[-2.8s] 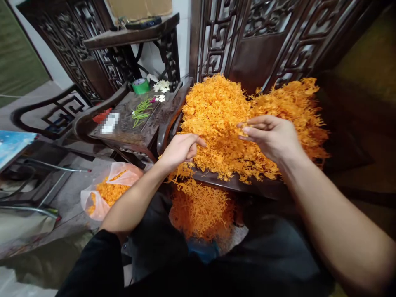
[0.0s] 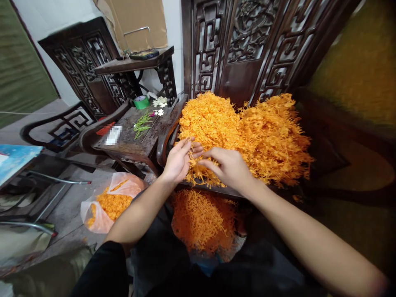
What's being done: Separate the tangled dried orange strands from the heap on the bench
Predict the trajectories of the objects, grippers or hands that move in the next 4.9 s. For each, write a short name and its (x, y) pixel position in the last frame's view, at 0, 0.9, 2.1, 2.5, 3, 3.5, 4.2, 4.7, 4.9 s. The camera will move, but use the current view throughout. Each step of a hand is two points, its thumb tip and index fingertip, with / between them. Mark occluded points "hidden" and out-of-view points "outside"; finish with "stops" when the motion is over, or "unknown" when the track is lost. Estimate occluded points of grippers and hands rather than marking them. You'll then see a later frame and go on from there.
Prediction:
tangled orange sprig: (198, 171) (185, 172) (197, 172) (198, 167) (211, 168) (212, 170) (204, 165) (206, 168) (207, 167)
left hand: (193, 141)/(194, 139) (199, 153)/(195, 142) (203, 166)/(199, 151) (201, 158)/(191, 142) (214, 159)/(202, 145) (218, 161)/(205, 151) (207, 158)/(199, 146) (212, 158)/(201, 141) (215, 158)/(202, 141)
right hand: (199, 160)/(199, 159) (259, 117)/(263, 128) (243, 124)/(249, 134) (224, 139)/(223, 140) (230, 127)/(221, 142) (215, 130)/(212, 143) (235, 121)/(237, 131) (204, 153)/(205, 151) (209, 149)/(212, 155)

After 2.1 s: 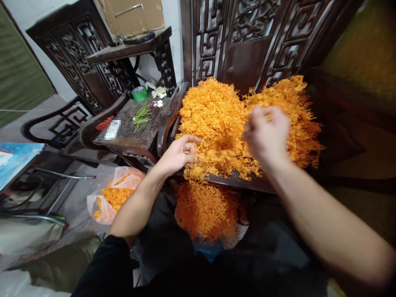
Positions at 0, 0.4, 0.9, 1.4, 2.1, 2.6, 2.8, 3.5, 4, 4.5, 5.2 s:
tangled orange sprig: (199, 165) (200, 160) (213, 160) (214, 162) (206, 158) (209, 160) (209, 160) (199, 156) (201, 153) (200, 144) (193, 143)
left hand: (205, 158)/(201, 142) (202, 150)/(193, 134) (217, 151)/(204, 137) (221, 153)/(207, 142) (210, 150)/(200, 138) (214, 150)/(202, 132) (218, 149)/(204, 133) (200, 139)/(193, 132) (197, 136)/(192, 130) (195, 139)/(190, 129) (201, 137)/(191, 129)
right hand: (249, 112)/(255, 123) (228, 128)/(226, 130) (234, 115)/(224, 133) (218, 120)/(215, 134) (239, 109)/(242, 120) (206, 145)/(207, 143) (211, 140)/(214, 146) (238, 123)/(239, 120) (211, 143)/(210, 145) (232, 128)/(234, 138) (240, 117)/(242, 125)

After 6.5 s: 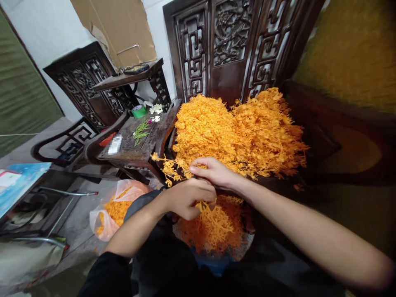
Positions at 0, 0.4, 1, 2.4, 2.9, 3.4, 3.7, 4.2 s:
tangled orange sprig: (176, 169) (200, 155) (190, 158) (179, 141) (202, 158) (207, 163) (209, 178) (193, 166)
left hand: (198, 207)/(209, 212) (192, 244)/(220, 210) (200, 155)/(199, 150) (190, 130)/(185, 137) (227, 153)/(215, 156) (227, 169)/(215, 172) (223, 193)/(212, 191) (200, 169)/(199, 175)
right hand: (188, 167)/(193, 173) (213, 141)/(217, 144) (198, 151)/(202, 157) (214, 140)/(217, 147) (233, 131)/(237, 139) (232, 134)/(228, 138) (251, 118)/(258, 123) (202, 160)/(206, 149)

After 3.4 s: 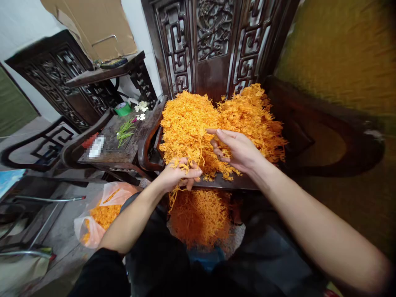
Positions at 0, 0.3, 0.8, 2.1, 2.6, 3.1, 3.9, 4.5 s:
tangled orange sprig: (187, 165) (192, 180) (176, 168) (179, 166) (177, 165) (185, 169) (183, 163) (179, 159)
left hand: (207, 171)/(197, 174) (204, 195)/(195, 193) (184, 170)/(182, 176) (184, 157)/(180, 163) (191, 161)/(182, 160) (187, 174)/(187, 174) (188, 164)/(182, 167) (193, 160)/(185, 164)
right hand: (211, 134)/(209, 138) (231, 116)/(238, 122) (183, 162)/(188, 150) (196, 148)/(197, 142) (182, 155)/(188, 159) (186, 157)/(186, 152) (202, 138)/(204, 135) (189, 146)/(194, 144)

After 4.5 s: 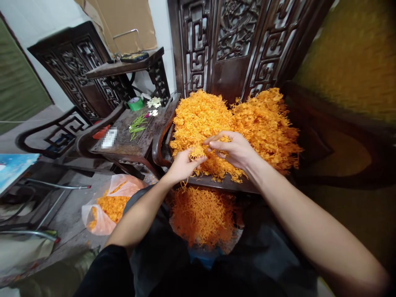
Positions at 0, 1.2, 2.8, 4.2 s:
tangled orange sprig: (196, 155) (198, 156) (183, 169) (182, 165)
left hand: (209, 158)/(200, 161) (205, 158)/(199, 163) (195, 159)/(188, 164) (193, 155)/(188, 163)
right hand: (210, 143)/(213, 142) (204, 144)/(204, 144) (211, 93)/(210, 89) (196, 108)/(197, 103)

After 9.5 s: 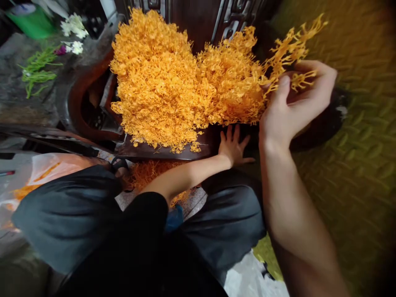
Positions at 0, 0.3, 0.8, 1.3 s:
branching clump of orange strands: (288, 58) (291, 57) (291, 57) (270, 70)
left hand: (252, 157)/(247, 135) (249, 148)/(244, 138) (218, 139)/(218, 139) (221, 112)/(220, 107)
right hand: (286, 84)/(294, 66) (294, 77)/(300, 64) (291, 83)/(302, 66) (277, 82)/(281, 70)

